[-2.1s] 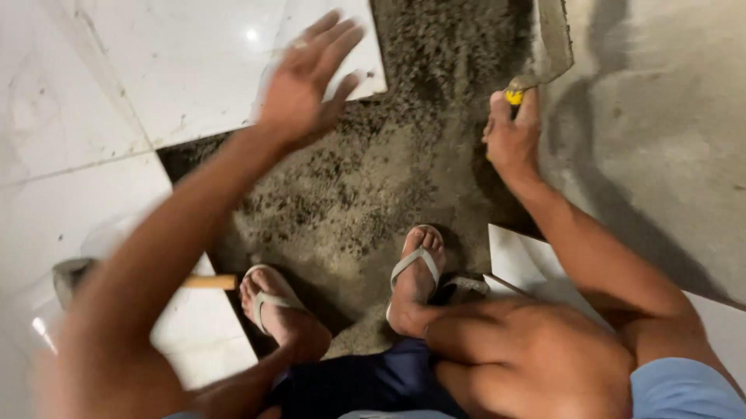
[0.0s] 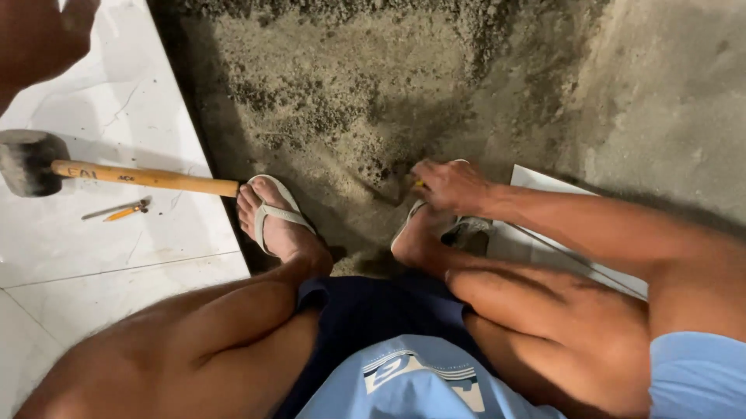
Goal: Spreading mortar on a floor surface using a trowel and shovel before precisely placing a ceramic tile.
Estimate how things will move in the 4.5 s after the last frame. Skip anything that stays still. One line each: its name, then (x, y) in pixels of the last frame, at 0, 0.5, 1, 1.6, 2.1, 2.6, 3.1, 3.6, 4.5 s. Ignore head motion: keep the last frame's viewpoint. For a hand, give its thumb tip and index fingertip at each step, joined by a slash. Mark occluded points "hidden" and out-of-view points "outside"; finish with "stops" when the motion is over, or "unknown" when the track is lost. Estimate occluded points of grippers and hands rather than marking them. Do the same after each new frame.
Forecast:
trowel with yellow and black handle: (399, 194) (432, 124) (459, 116) (603, 64) (525, 88) (537, 94) (506, 94) (499, 102) (499, 102)
right hand: (417, 180)/(428, 164) (437, 134)/(446, 131) (484, 115)/(499, 113) (600, 76)/(618, 94) (511, 120)/(518, 134) (527, 119)/(542, 122) (517, 130)/(541, 110) outside unknown

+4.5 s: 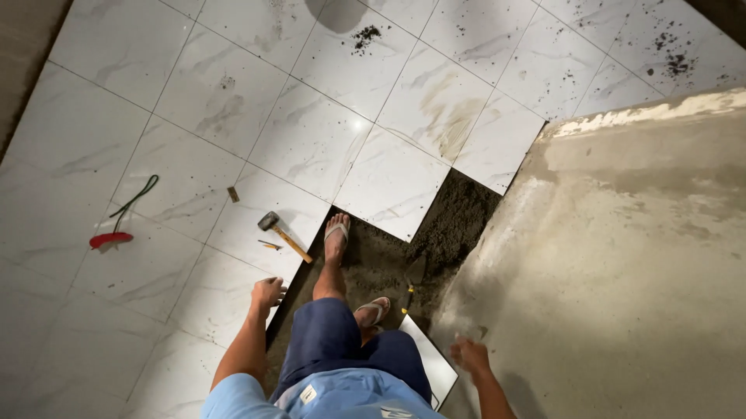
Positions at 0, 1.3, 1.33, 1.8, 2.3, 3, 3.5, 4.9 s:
shovel with wooden handle: hidden hidden hidden (338, 115) (417, 209) (440, 258) (474, 247) (465, 293)
right hand: (458, 334)/(456, 344) (383, 132)/(358, 127) (383, 134)/(359, 128) (422, 201)/(399, 199) (474, 277)/(447, 267) (498, 298)/(471, 302) (468, 302)/(472, 282) (445, 374)/(443, 377)

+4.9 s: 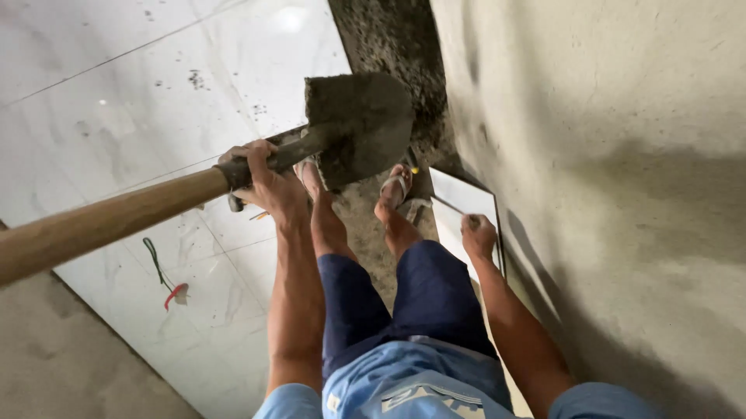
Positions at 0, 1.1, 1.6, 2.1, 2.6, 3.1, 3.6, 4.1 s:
trowel with yellow and black handle: (411, 159) (411, 159) (411, 159) (411, 159) (411, 159) (411, 141) (413, 66) (405, 59)
shovel with wooden handle: (262, 164) outside hidden hidden hidden hidden hidden hidden
left hand: (260, 142)/(256, 165) outside unknown
right hand: (460, 214)/(465, 216) (461, 220)/(469, 220) (397, 25)/(395, 44) (419, 100)/(398, 106) (407, 147)/(418, 147) (412, 154)/(417, 148) (417, 71)/(430, 73) (414, 67)/(427, 77)

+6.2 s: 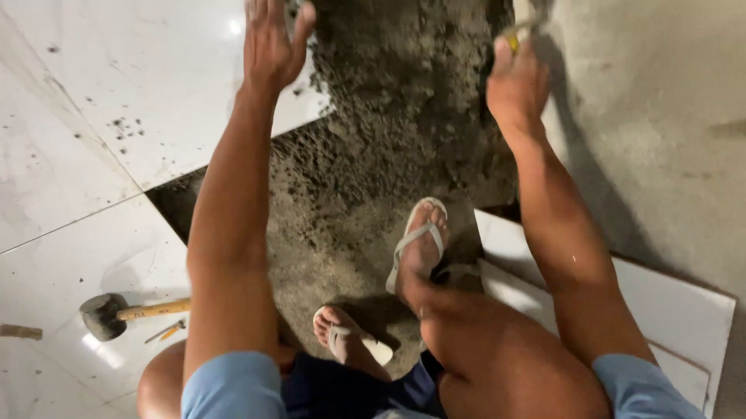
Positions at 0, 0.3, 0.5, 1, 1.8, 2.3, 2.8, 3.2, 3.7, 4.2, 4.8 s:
trowel with yellow and black handle: (521, 31) (494, 67) (466, 117) (416, 188) (435, 141) (457, 165) (363, 188) (461, 68) outside outside outside
left hand: (311, 19)/outside (358, 32)/(355, 29) (389, 71)/(387, 27) (330, 180)/(329, 156) (372, 154)/(351, 109) (287, 232)/(267, 196) (228, 237)/(208, 209) (211, 242)/(198, 218) (221, 263)/(196, 232) (220, 260)/(194, 235) (234, 249)/(210, 216)
right hand: (500, 49)/(501, 58) (479, 76)/(478, 83) (454, 134)/(456, 150) (397, 212)/(415, 200) (427, 158)/(440, 155) (432, 178)/(444, 175) (346, 213)/(363, 201) (439, 63)/(434, 74) outside outside outside

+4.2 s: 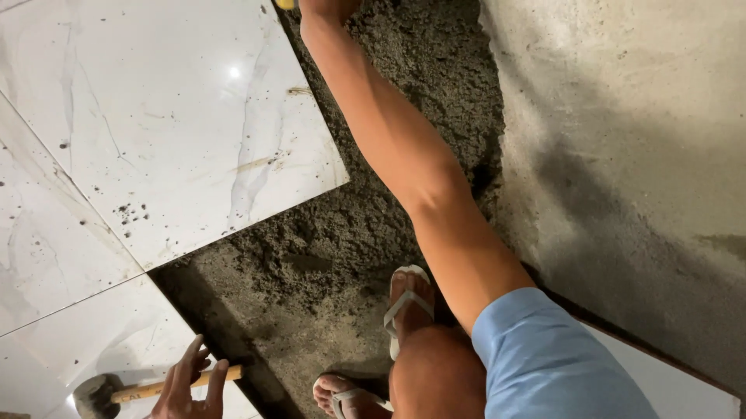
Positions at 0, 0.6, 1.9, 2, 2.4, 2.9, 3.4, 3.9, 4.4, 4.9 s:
trowel with yellow and black handle: (287, 3) (381, 17) (397, 19) (373, 46) (371, 71) (424, 14) (397, 25) (456, 20) (428, 79) (405, 91)
left hand: (226, 362)/(201, 335) (241, 348)/(218, 313) (235, 355)/(216, 321) (234, 355)/(215, 322) (236, 361)/(218, 329) (232, 373)/(211, 337) (231, 372)/(213, 338) (223, 378)/(204, 345) (231, 366)/(214, 330) (235, 365)/(217, 332)
right hand: outside (356, 29)/(363, 33) (376, 38)/(380, 38) (357, 69)/(362, 65) (372, 70)/(371, 90) outside/(394, 11) (387, 11)/(385, 25) outside/(433, 5) (428, 77)/(424, 100) (415, 86)/(393, 96)

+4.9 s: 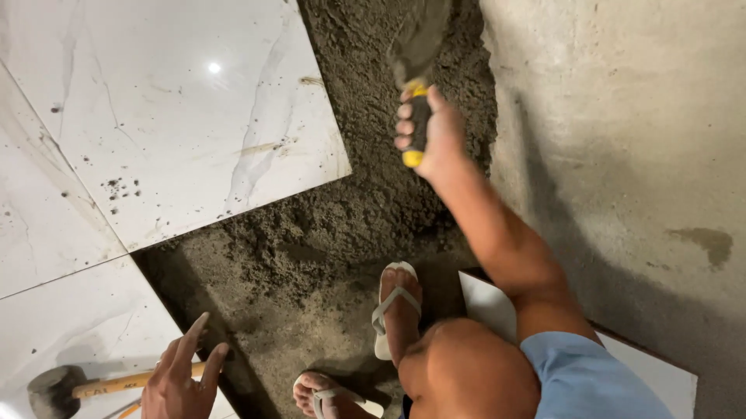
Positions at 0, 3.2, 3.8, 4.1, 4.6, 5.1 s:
trowel with yellow and black handle: (417, 84) (432, 31) (393, 45) (374, 53) (414, 173) hidden
left hand: (225, 346)/(207, 312) (231, 348)/(213, 312) (231, 352)/(215, 315) (235, 350)/(220, 310) (248, 347)/(238, 306) (299, 325)/(293, 282)
right hand: (428, 81)/(406, 88) (406, 14)/(405, 20) (378, 9)/(372, 20) (364, 39)/(362, 59) (422, 169)/(424, 173) (455, 109)/(480, 86)

